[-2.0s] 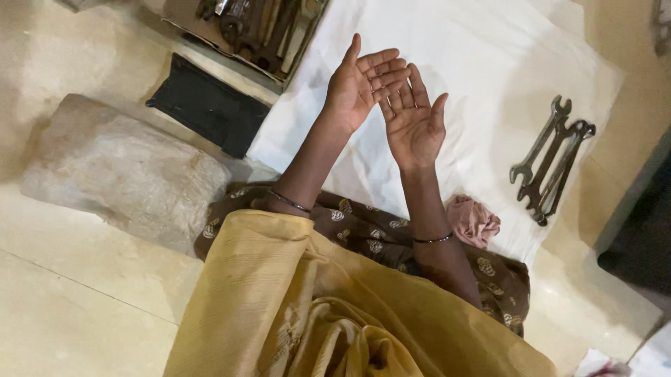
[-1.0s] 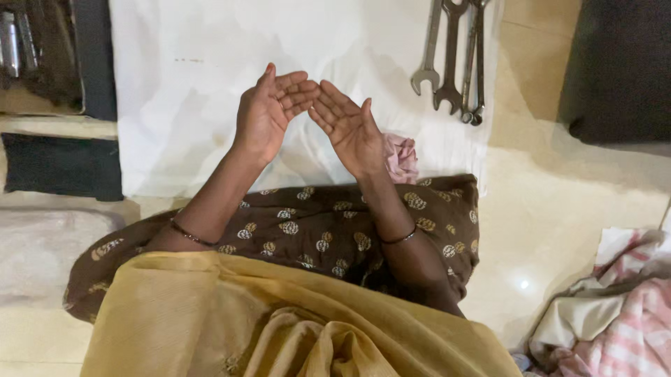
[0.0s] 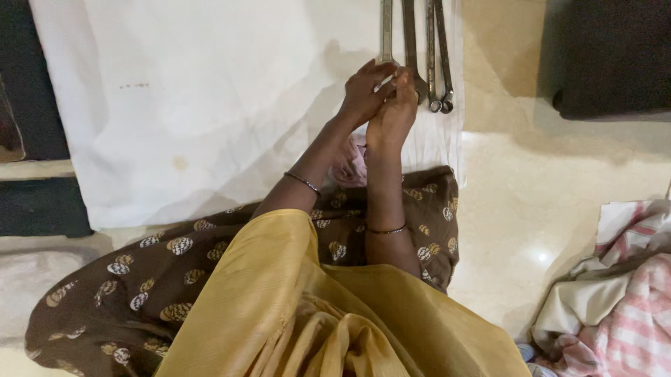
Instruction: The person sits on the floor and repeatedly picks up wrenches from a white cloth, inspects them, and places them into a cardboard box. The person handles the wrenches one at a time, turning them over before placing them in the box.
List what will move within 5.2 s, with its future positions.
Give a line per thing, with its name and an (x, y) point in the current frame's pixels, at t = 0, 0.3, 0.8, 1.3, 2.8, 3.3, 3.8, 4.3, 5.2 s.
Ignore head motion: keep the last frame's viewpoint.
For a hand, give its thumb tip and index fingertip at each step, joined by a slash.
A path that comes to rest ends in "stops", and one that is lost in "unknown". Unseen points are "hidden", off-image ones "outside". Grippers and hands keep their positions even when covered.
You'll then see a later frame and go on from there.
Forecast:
shiny silver open-end wrench: (387, 19) (387, 19) (358, 46) (332, 51) (278, 99) (266, 101) (249, 107) (241, 112) (234, 106)
left hand: (393, 83)/(393, 67) (373, 113)/(376, 86) (334, 127)/(336, 108) (334, 130)/(332, 112) (285, 147)/(282, 138) (287, 143)/(280, 117) (283, 134)/(280, 115) (280, 134)/(274, 121) (276, 130)/(269, 116)
right hand: (407, 76)/(394, 68) (402, 79)/(408, 68) (340, 85)/(355, 70) (322, 93)/(336, 70) (296, 118)/(293, 114) (295, 125)/(290, 116) (286, 132)/(277, 123) (285, 133)/(276, 117) (281, 129)/(274, 113)

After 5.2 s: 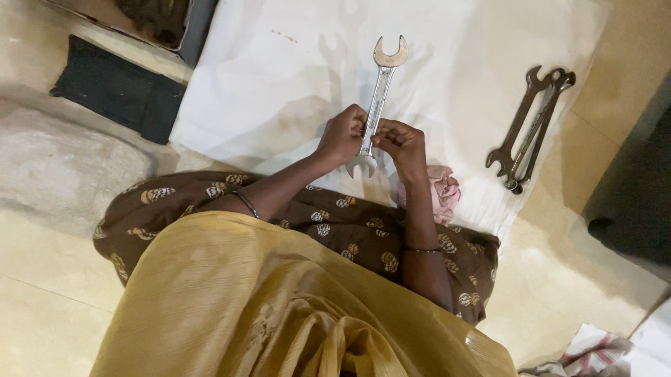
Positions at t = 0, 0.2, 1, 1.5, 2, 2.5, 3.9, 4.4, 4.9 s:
shiny silver open-end wrench: (376, 107) (377, 105) (371, 57) (346, 28) (321, 8) outside outside outside outside
left hand: (363, 136)/(366, 122) (371, 135)/(366, 121) (360, 92)/(356, 77) (346, 70)/(336, 53) (322, 48)/(315, 35) (233, 3)/outside (220, 4)/(223, 6) outside/(225, 7) (235, 16)/(237, 23)
right hand: (374, 139)/(375, 122) (375, 136)/(375, 121) (363, 95)/(372, 63) (338, 72)/(361, 19) (319, 48)/(324, 20) (240, 4)/outside outside outside outside

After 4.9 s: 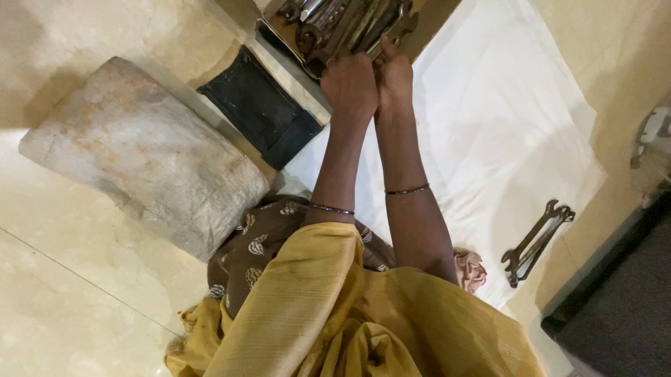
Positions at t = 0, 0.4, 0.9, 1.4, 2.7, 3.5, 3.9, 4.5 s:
left hand: (362, 74)/(359, 79) (364, 72)/(362, 77) (365, 75)/(360, 81) (364, 79)/(361, 83) (301, 26)/(340, 10) (290, 38)/(314, 25) (303, 53)/(321, 43) (453, 197)/(446, 198)
right hand: (386, 38)/(371, 41) (386, 37)/(368, 36) (381, 51)/(378, 35) (382, 37)/(363, 38) (439, 69)/(415, 34) (440, 116)/(417, 86) (442, 142)/(420, 111) (499, 244)/(487, 210)

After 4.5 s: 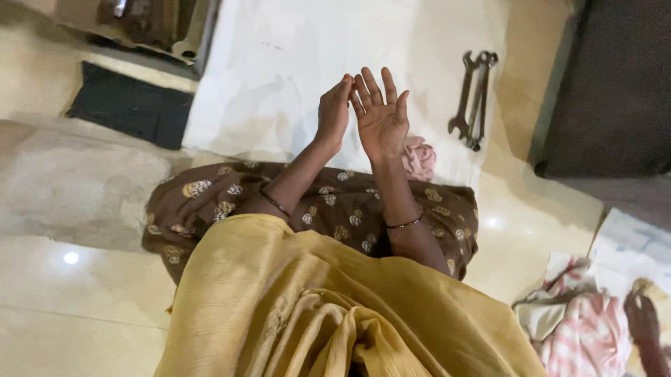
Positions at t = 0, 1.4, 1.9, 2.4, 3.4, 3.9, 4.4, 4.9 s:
dark rusty open-end wrench: (464, 94) (464, 94) (455, 98) (440, 104) (441, 105) (399, 87) outside outside
left hand: (346, 77)/(358, 86) (443, 139)/(445, 124) (417, 131)/(411, 112) (410, 132)/(404, 113) (411, 134)/(409, 131) (376, 129)/(379, 117) (343, 47)/(349, 33) outside
right hand: (409, 93)/(384, 69) (459, 134)/(451, 127) (437, 130)/(432, 127) (420, 130)/(413, 127) (422, 139)/(421, 124) (392, 133)/(393, 108) (362, 52)/(359, 20) outside

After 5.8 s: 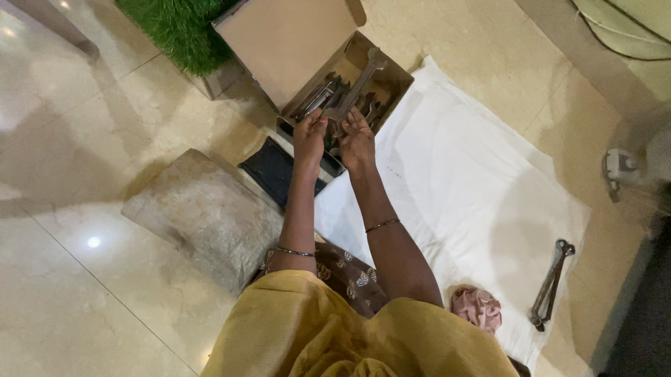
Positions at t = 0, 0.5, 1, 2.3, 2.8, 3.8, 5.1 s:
dark rusty open-end wrench: (355, 89) (345, 93) (341, 102) (333, 101) (329, 119) stops
left hand: (324, 118)/(321, 108) (310, 106)/(314, 102) (307, 104)/(309, 106) (295, 100)/(302, 106) (291, 102)/(296, 102) (268, 104)/(285, 105) (367, 190)/(346, 166)
right hand: (346, 123)/(348, 105) (337, 124)/(340, 108) (334, 125)/(336, 111) (324, 123)/(323, 114) (327, 125)/(327, 115) (306, 174)/(310, 144) (362, 307)/(375, 278)

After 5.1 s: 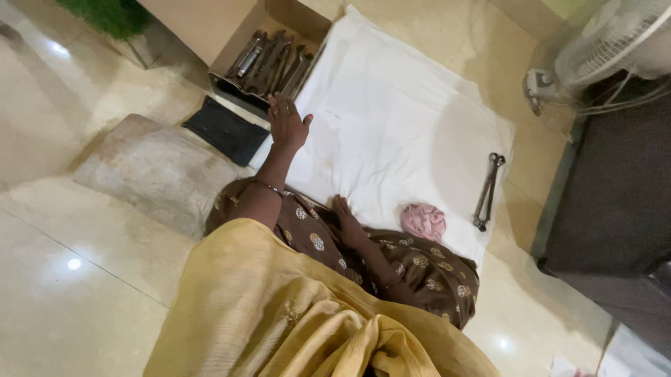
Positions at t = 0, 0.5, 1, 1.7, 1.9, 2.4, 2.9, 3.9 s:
slim steel ring spanner: (485, 191) (485, 191) (485, 191) (485, 191) (467, 178) (448, 186) (387, 162) (392, 168)
dark ring spanner: (492, 194) (492, 194) (492, 194) (457, 186) (455, 187) (449, 190) (405, 172) (419, 178)
left hand: (310, 115)/(285, 96) (393, 199)/(378, 183) (434, 218)/(421, 206) (441, 204)/(440, 210) (437, 202)/(440, 212) (421, 205)/(417, 209) (363, 190)/(362, 189) (365, 233)/(376, 206)
right hand: (329, 225)/(335, 197) (386, 209)/(388, 197) (434, 202)/(433, 195) (435, 212)/(445, 212) (432, 216)/(439, 214) (424, 210)/(424, 204) (391, 198)/(390, 190) (395, 229)/(408, 217)

